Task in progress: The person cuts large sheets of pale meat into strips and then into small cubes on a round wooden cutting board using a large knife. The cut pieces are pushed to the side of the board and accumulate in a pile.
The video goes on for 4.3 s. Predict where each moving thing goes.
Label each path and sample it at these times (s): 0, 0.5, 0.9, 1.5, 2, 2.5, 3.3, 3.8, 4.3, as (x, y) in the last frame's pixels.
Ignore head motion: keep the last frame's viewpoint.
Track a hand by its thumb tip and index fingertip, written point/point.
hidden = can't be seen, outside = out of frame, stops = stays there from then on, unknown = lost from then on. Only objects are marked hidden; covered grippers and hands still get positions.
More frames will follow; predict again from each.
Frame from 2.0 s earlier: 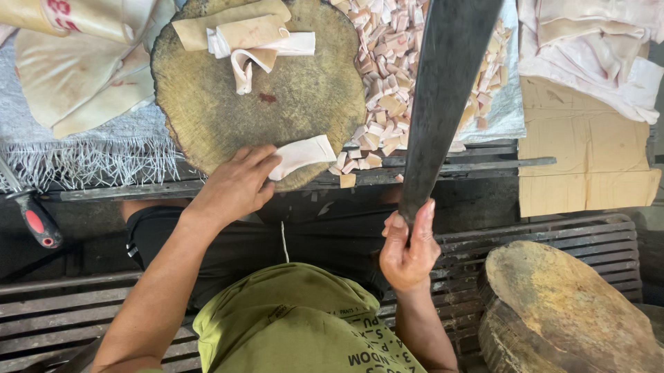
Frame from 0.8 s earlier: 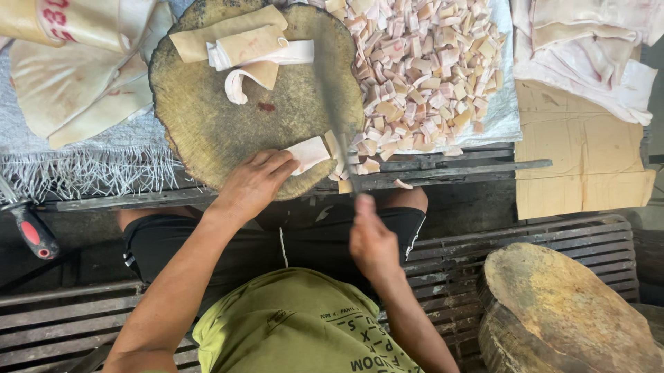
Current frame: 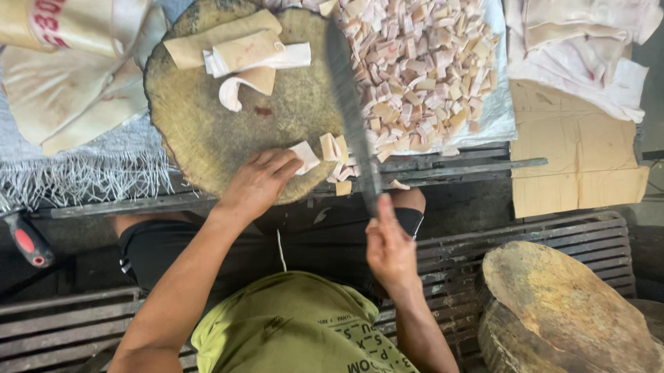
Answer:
large machete knife: (356, 124) (334, 128) (303, 151) (339, 141) (377, 124) (364, 115) (313, 144) (310, 148) (301, 151)
curled pork skin strip: (245, 83) (245, 83) (245, 83) (247, 84) (287, 122) (293, 159) stops
left hand: (285, 180)/(297, 163) (288, 178)/(296, 162) (288, 187)/(298, 164) (241, 98)/(216, 72) (283, 123)/(284, 115) (270, 165)/(264, 157) (274, 163)/(269, 154) (280, 164)/(273, 157) (284, 162)/(277, 155)
right hand: (374, 228)/(386, 199) (364, 231)/(373, 201) (344, 239)/(342, 208) (375, 210)/(380, 184) (381, 204)/(392, 175) (376, 221)/(392, 188) (351, 231)/(349, 200) (348, 234)/(346, 205) (344, 239)/(340, 208)

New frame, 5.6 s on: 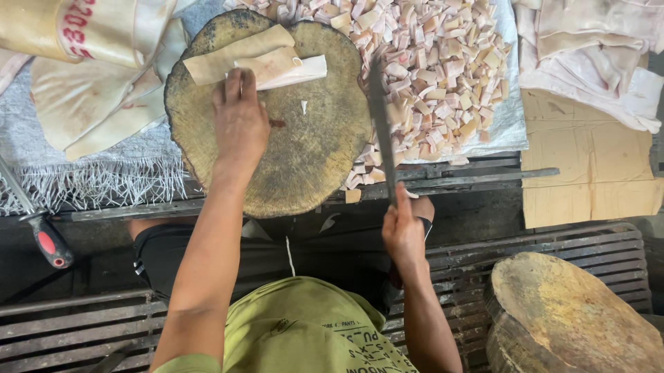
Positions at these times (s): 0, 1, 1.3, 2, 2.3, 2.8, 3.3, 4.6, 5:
large machete knife: (383, 130) (375, 143) (372, 132) (394, 126) (355, 139) (359, 135) (355, 136) (385, 136) (384, 135)
short tan pork skin strip: (266, 67) (309, 160) (304, 167) (304, 170) (303, 169) (304, 169) (303, 171) hidden hidden
pinkish white pork skin strip: (248, 87) (248, 87) (248, 87) (248, 87) (248, 87) (248, 87) (248, 87) (279, 70) (283, 75)
left hand: (262, 100)/(247, 61) (299, 151)/(299, 147) (286, 169)/(282, 155) (292, 174)/(288, 163) (294, 169)/(289, 161) (297, 169)/(292, 158) (299, 171)/(292, 162) (257, 80)/(253, 64) (260, 90)/(263, 74)
right hand: (392, 210)/(403, 184) (379, 227)/(393, 197) (382, 230)/(396, 199) (385, 240)/(404, 223) (376, 241)/(387, 215) (381, 243)/(392, 217) (378, 248)/(390, 220) (395, 213)/(406, 189) (392, 217)/(399, 190)

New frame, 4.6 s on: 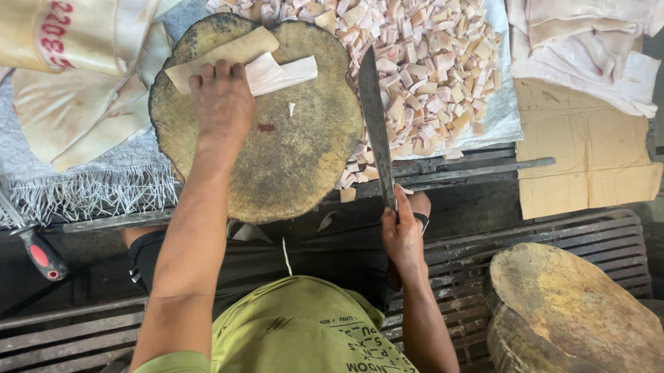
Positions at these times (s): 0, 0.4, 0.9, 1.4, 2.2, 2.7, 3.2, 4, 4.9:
large machete knife: (378, 133) (376, 132) (370, 136) (429, 123) (334, 144) (341, 137) (347, 135) (292, 188) (368, 140)
pinkish white pork skin strip: (259, 74) (263, 75) (305, 148) (302, 170) (301, 172) (300, 171) (299, 173) (293, 173) hidden
long white pork skin strip: (289, 74) (289, 74) (289, 74) (289, 74) (289, 74) (289, 74) (289, 74) (289, 74) (293, 123)
left hand: (244, 82)/(239, 65) (247, 92)/(250, 75) (298, 155)/(298, 142) (279, 193)/(282, 160) (287, 192)/(289, 176) (294, 188)/(294, 174) (296, 192)/(293, 176) (205, 111)/(206, 83) (278, 128)/(273, 107)
right hand: (391, 210)/(400, 186) (387, 214)/(394, 187) (379, 222)/(390, 193) (399, 240)/(424, 225) (370, 236)/(376, 207) (370, 240)/(378, 213) (376, 244)/(386, 216) (360, 256)/(352, 227) (377, 218)/(385, 189)

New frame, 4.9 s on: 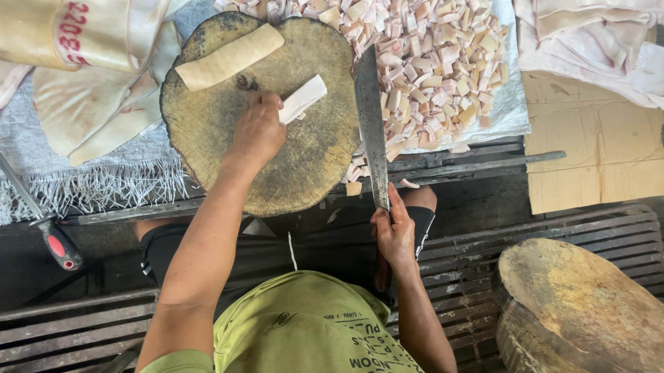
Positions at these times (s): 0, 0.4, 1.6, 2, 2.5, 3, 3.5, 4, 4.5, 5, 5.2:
large machete knife: (373, 135) (365, 139) (327, 149) (347, 133) (321, 150) (313, 157) (309, 165) (308, 164) (303, 165) (312, 153) (396, 77)
long white pork skin strip: (295, 104) (296, 140) (296, 172) (297, 173) (296, 175) (295, 176) (294, 180) (296, 178) (295, 178) hidden hidden
left hand: (284, 123)/(279, 103) (286, 149)/(290, 128) (269, 177)/(264, 163) (266, 177)/(264, 164) (273, 178)/(270, 164) (283, 176)/(278, 167) (286, 173)/(280, 167) (289, 173)/(284, 173) (290, 176)/(284, 176) (236, 130)/(222, 124) (229, 85)/(188, 47)
right hand: (383, 212)/(391, 183) (380, 221)/(388, 192) (364, 235)/(362, 202) (368, 228)/(379, 210) (361, 234)/(364, 207) (358, 232)/(357, 223) (353, 246)/(349, 214) (354, 247)/(350, 214) (355, 246)/(353, 215) (370, 217)/(365, 191) (406, 162)/(416, 134)

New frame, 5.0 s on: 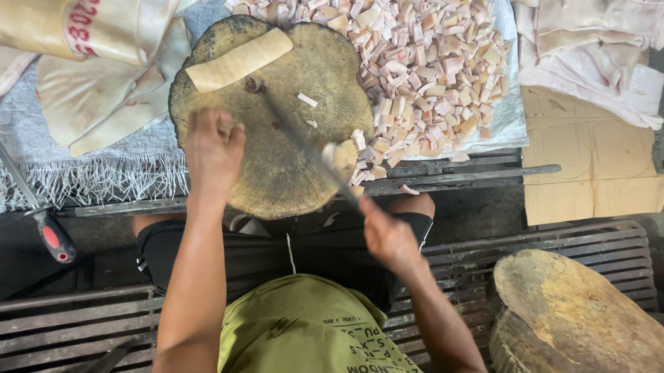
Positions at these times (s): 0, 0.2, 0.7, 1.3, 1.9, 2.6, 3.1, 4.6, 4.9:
large machete knife: (314, 155) (400, 84) (379, 132) (361, 135) (355, 138) (394, 126) (361, 130) (364, 137) (332, 147)
long tan pork skin strip: (239, 60) (243, 59) (273, 75) (309, 170) (302, 175) (294, 180) stops
left hand: (240, 129)/(227, 122) (236, 83)/(198, 43) (270, 96)/(269, 75) (271, 195)/(288, 178) (265, 204)/(265, 188) (250, 213)/(262, 194) (255, 208)/(268, 191) (272, 196)/(283, 185) (273, 195)/(283, 183)
right hand: (369, 221)/(366, 195) (407, 168)/(418, 142) (384, 212)/(392, 183) (375, 225)/(386, 195) (377, 231)/(386, 201) (383, 237)/(404, 226) (364, 239)/(373, 211) (367, 245)/(388, 230) (370, 252)/(378, 224)

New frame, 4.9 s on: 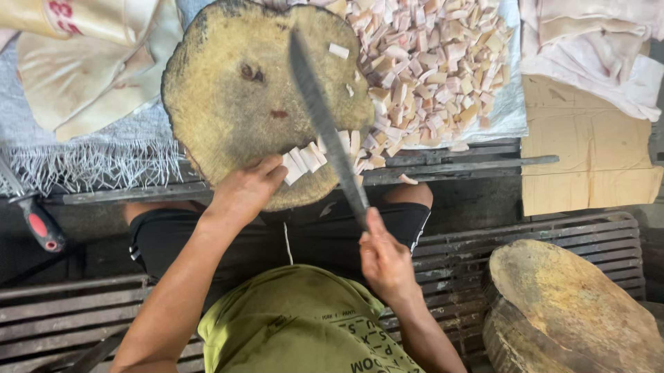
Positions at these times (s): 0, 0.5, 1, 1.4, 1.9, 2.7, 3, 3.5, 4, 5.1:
large machete knife: (330, 135) (315, 151) (369, 102) (321, 87) (296, 69) (238, 50) (161, 31) (220, 31) (219, 28) (371, 89)
pale wrinkled pork skin sheet: (81, 79) (81, 79) (81, 79) (81, 79) (81, 79) (94, 75) (85, 79) (88, 84) (105, 97) (272, 124)
left hand: (269, 184)/(280, 172) (274, 187)/(280, 175) (272, 172)/(270, 167) (275, 137)/(274, 116) (172, 98)/(166, 75) (151, 76)/(147, 65) (138, 51)/(121, 47) (155, 111)/(158, 90) (156, 70)/(137, 45) (248, 121)/(235, 109)
right hand: (368, 242)/(376, 213) (356, 245)/(363, 212) (394, 173)/(398, 147) (332, 151)/(338, 122) (304, 114)/(312, 87) (251, 111)/(256, 71) (186, 95)/(182, 51) (229, 98)/(247, 62) (232, 101)/(248, 64) (374, 169)/(389, 138)

